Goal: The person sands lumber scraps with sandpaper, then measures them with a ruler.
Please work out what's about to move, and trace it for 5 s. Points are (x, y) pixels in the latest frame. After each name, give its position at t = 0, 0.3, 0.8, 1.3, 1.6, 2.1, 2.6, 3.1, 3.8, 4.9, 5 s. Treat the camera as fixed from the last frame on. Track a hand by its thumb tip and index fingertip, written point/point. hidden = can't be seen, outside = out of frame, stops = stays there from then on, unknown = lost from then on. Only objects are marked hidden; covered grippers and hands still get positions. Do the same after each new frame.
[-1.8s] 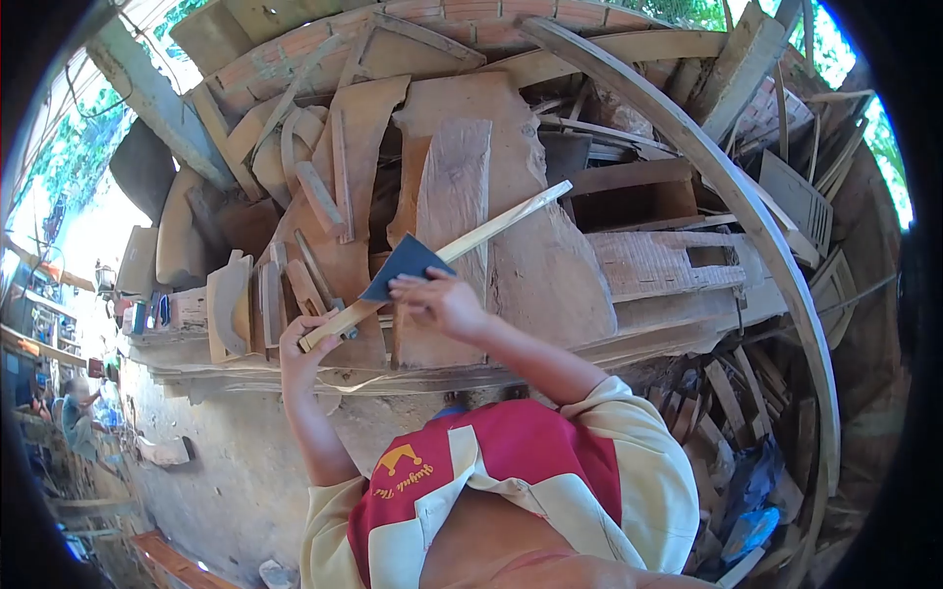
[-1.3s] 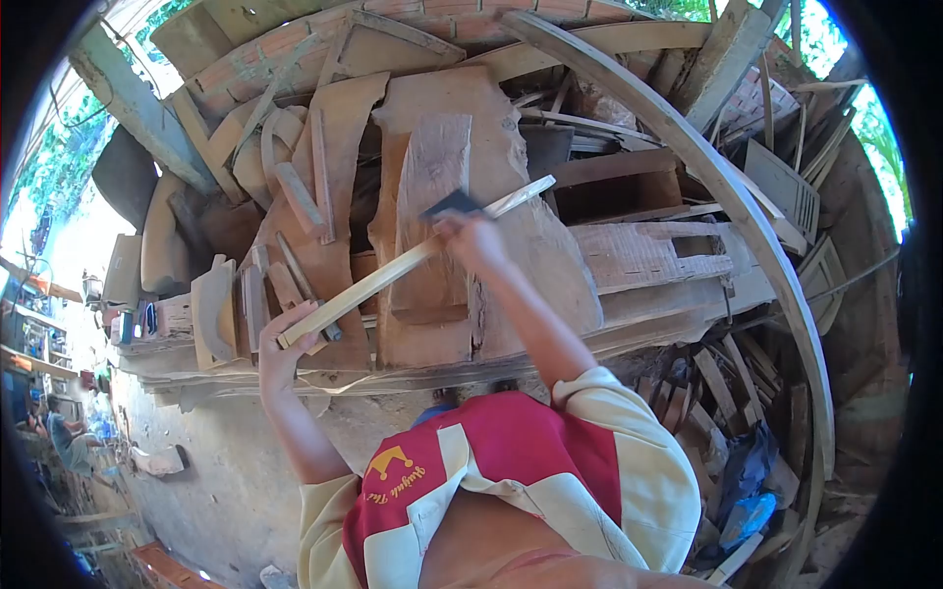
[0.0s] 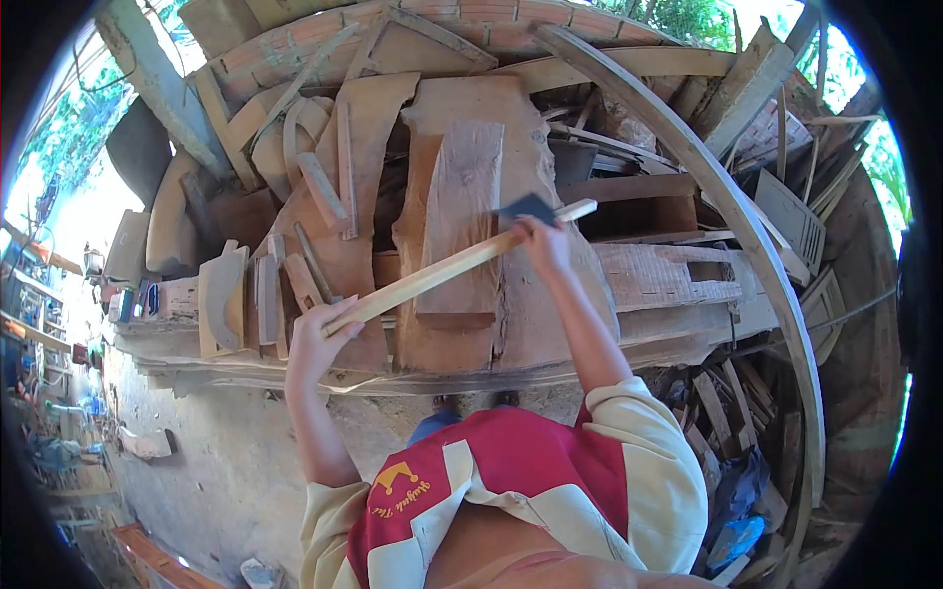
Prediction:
long pale wooden strip: (460, 262) (452, 269) (464, 267) (488, 256) (503, 248) (479, 258) (502, 242) (477, 266) (482, 263) stops
dark sandpaper sheet: (526, 214) (462, 242) (570, 215) (439, 277) (473, 249) (562, 201) (463, 251) (553, 218) (591, 214) (511, 234) (580, 211)
left hand: (359, 324)/(353, 295) (363, 324)/(348, 293) (366, 330)/(354, 324) (384, 332)/(363, 327) (442, 293)/(414, 286) (443, 294)/(408, 261) (445, 302)/(410, 258) (442, 295)/(407, 264) (442, 292)/(405, 270) (443, 291)/(411, 290) (443, 292)/(414, 289)
right hand: (519, 227)/(519, 222) (457, 278)/(454, 264) (559, 231)/(559, 224) (446, 313)/(441, 298) (474, 285)/(472, 264) (540, 218)/(549, 209) (451, 290)/(448, 277) (528, 236)/(530, 226) (571, 227)/(567, 219) (508, 267)/(503, 258) (573, 234)/(569, 227)

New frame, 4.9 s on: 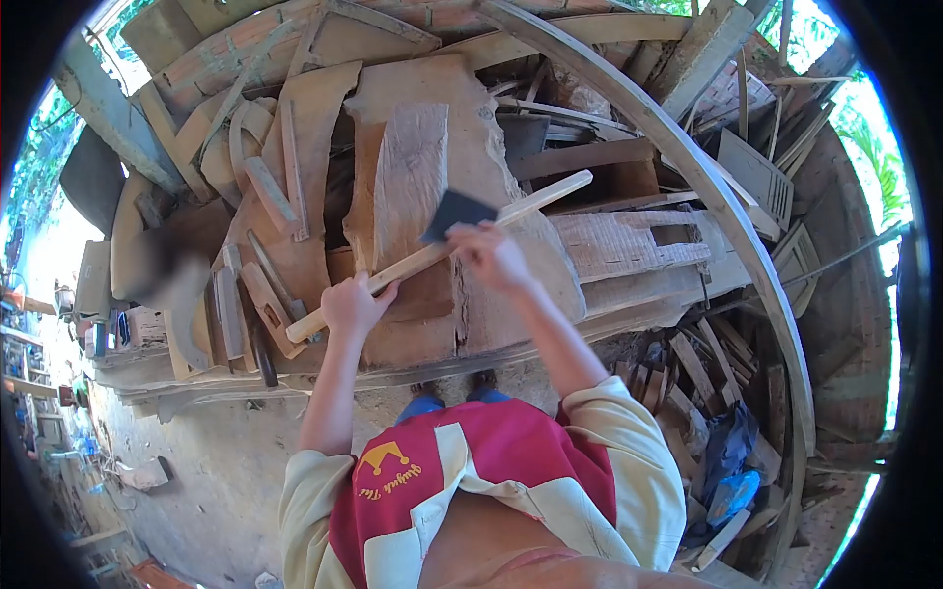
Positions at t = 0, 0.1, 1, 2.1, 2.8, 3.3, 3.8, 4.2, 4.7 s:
long pale wooden strip: (436, 252) (439, 250) (440, 246) (399, 249) (433, 237) (441, 238) (438, 237) (415, 244) (436, 232)
dark sandpaper sheet: (460, 218) (532, 186) (559, 171) (443, 220) (553, 185) (543, 196) (572, 200) (456, 215) (580, 177)
left hand: (396, 284)/(365, 287) (397, 285)/(368, 284) (396, 283)/(367, 290) (380, 266)/(352, 267) stops
right hand: (460, 252)/(454, 243) (526, 210)/(521, 203) (549, 191)/(549, 185) (422, 260)/(419, 246) (530, 203)/(531, 192) (528, 226)/(530, 213) (551, 216)/(558, 205) (451, 254)/(449, 238) (563, 183)/(570, 181)

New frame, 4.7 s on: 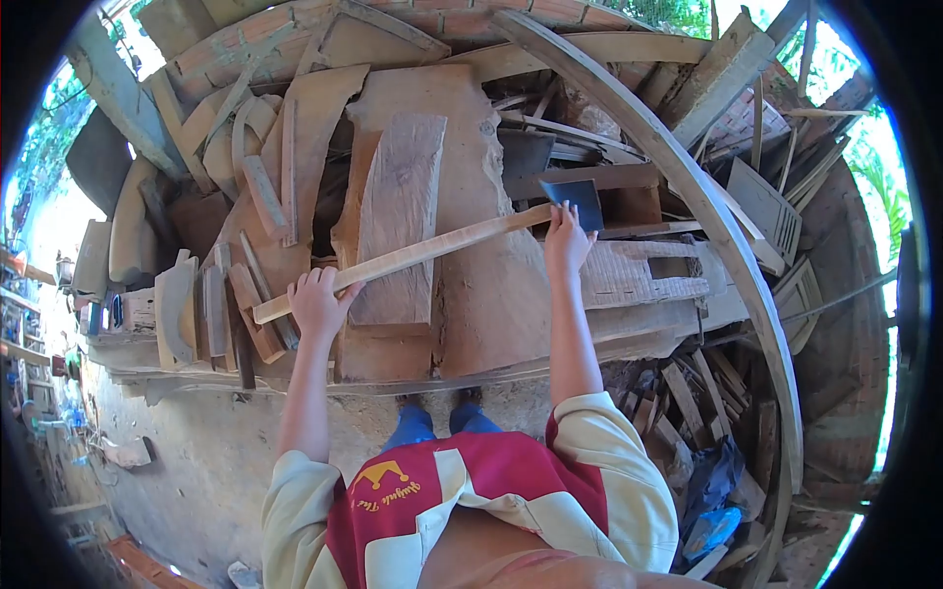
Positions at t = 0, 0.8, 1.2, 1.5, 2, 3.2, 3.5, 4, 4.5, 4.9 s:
long pale wooden strip: (418, 252) (414, 252) (416, 259) (410, 259) (432, 251) (390, 268) (398, 264) (384, 265) (262, 268) (262, 277)
dark sandpaper sheet: (575, 203) (570, 189) (576, 205) (554, 215) (380, 262) (402, 233) (507, 205) (482, 210) (433, 232) (394, 229)
left hand: (360, 283)/(332, 280) (354, 286)/(339, 274) (359, 296)/(334, 284) (364, 298)/(326, 294) (359, 303)/(332, 295) (365, 303)/(334, 304) (361, 302)/(332, 304) (348, 301)/(327, 298) (247, 297)/(265, 322) (257, 304)/(261, 321)
right hand: (556, 209)/(565, 206) (557, 200)/(560, 197) (555, 206)/(555, 196) (534, 218)/(532, 209) (362, 307)/(358, 289) (395, 270)/(393, 262) (497, 227)/(495, 219) (497, 228)/(499, 223) (446, 230)/(457, 232) (400, 227)/(415, 225)

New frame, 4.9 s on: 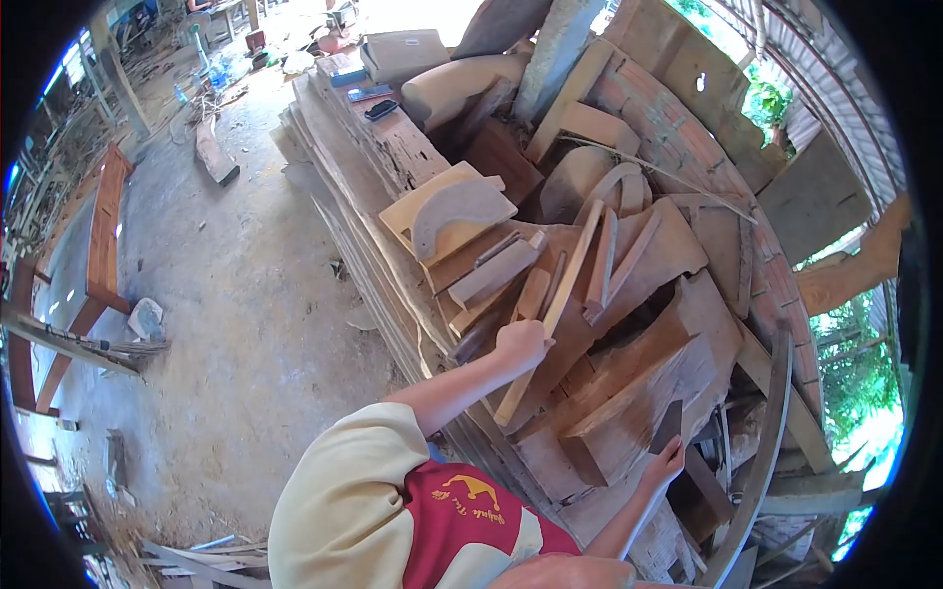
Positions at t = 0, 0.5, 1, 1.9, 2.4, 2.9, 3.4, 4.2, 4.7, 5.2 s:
dark sandpaper sheet: (666, 427) (639, 387) (643, 387) (642, 388) (644, 396) (667, 440) (651, 546) (645, 489) (690, 421) (658, 468)
curved grey wooden piece: (454, 205) (461, 202) (480, 216) (486, 246) stops
square wooden board with slot: (446, 215) (446, 215) (446, 215) (446, 215) (431, 203) (497, 214) (642, 416) (643, 437) stops
left hand: (555, 342)/(532, 345) (443, 227)/(418, 207) (458, 245)/(439, 250) (402, 228)/(400, 249) (391, 215)/(388, 218) (431, 243)/(431, 244) (617, 425)/(612, 422) (639, 437)/(646, 418) (636, 435)/(645, 407) (633, 426)/(642, 403)
right hand: (676, 436)/(672, 437) (647, 396)/(641, 402) (654, 397)/(647, 400) (653, 400)/(645, 405) (656, 413)/(647, 416) (678, 463)/(665, 461) (652, 561)/(638, 560) (615, 491)/(628, 478) (680, 408)/(680, 399) (638, 473)/(640, 462)

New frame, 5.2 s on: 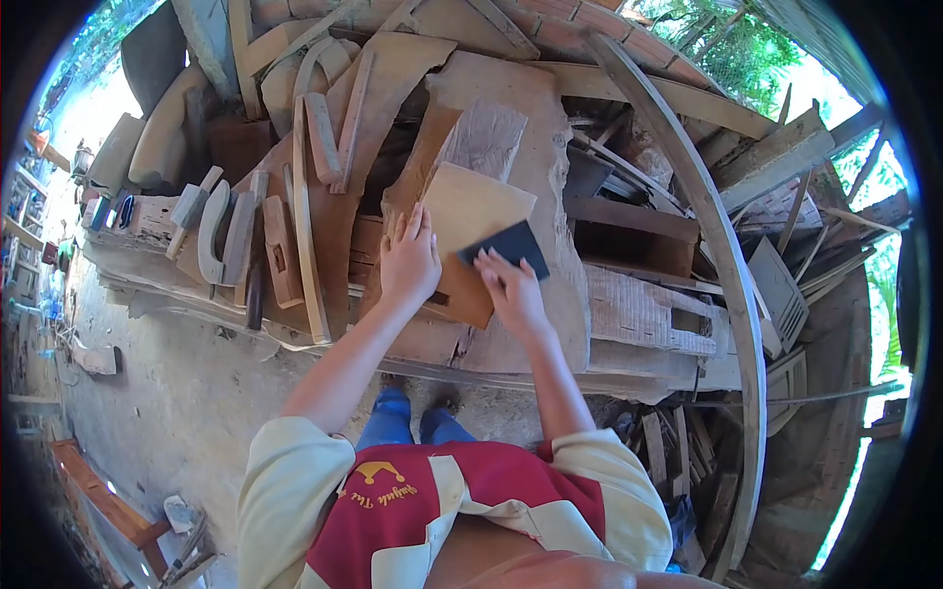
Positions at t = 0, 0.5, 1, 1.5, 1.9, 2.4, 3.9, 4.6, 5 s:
dark sandpaper sheet: (505, 252) (494, 253) (462, 169) (502, 277) (482, 242) (459, 162) (447, 193) (453, 316) (518, 401)
square wooden board with slot: (469, 240) (464, 238) (457, 248) (468, 233) (454, 233) (454, 242) (451, 245) (448, 243) (448, 255)
left hand: (431, 239)/(423, 212) (432, 240)/(422, 213) (429, 239)/(421, 213) (424, 243)/(412, 213) (438, 235)/(408, 205) (444, 237)/(407, 203) (399, 302)/(401, 255) (399, 299)/(393, 254) (439, 325)/(443, 275)
right hand: (484, 275)/(480, 262) (470, 270)/(467, 261) (431, 172)/(430, 167) (477, 294)/(472, 279) (459, 256)/(454, 241) (425, 159)/(434, 152) (412, 197)/(417, 185) (422, 344)/(421, 325) (527, 411)/(529, 398)

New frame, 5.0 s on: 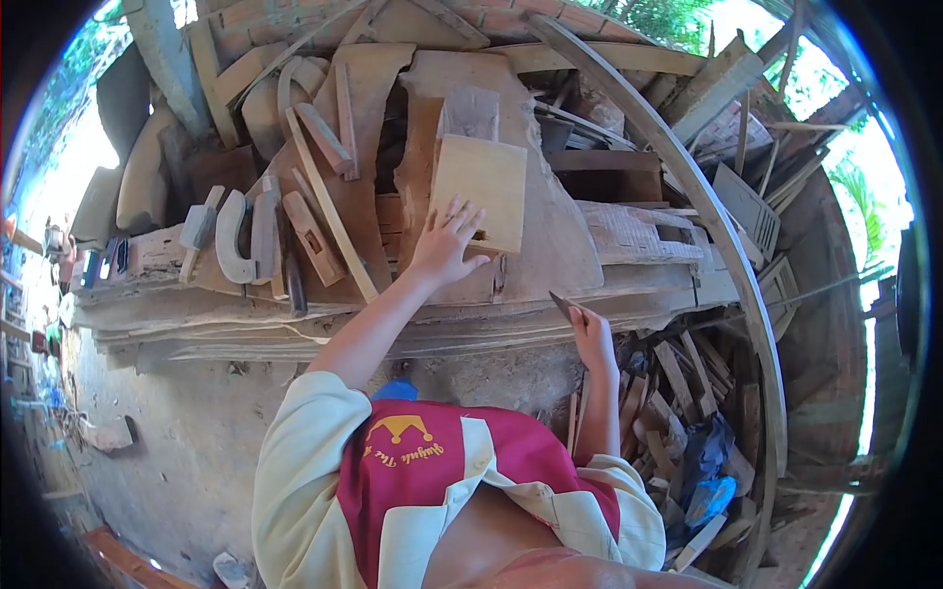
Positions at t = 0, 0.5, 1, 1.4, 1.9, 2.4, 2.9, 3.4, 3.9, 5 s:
dark sandpaper sheet: (563, 306) (593, 349) (583, 331) (583, 344) (543, 270) (505, 246) (518, 173) (515, 179) (507, 247) (511, 210)
square wooden board with slot: (479, 194) (485, 171) (461, 160) (460, 190) (471, 201) (470, 196) (465, 197) (466, 198) (466, 197) (451, 195)
left hand: (484, 254)/(479, 210) (496, 215)/(490, 180) (422, 159)/(430, 167) (413, 210)/(419, 208) (447, 238)/(448, 253) (463, 194)/(449, 169) (459, 193)/(446, 168) (462, 192)/(446, 168) (461, 193)/(444, 169) (450, 190)/(435, 167)
right hand: (574, 310)/(570, 303) (605, 349)/(600, 346) (594, 334)/(590, 327) (596, 344)/(591, 331) (544, 290)/(545, 263) (471, 268)/(473, 246) (491, 165)/(490, 160) (491, 176)/(489, 172) (479, 261)/(477, 249) (485, 221)/(484, 213)

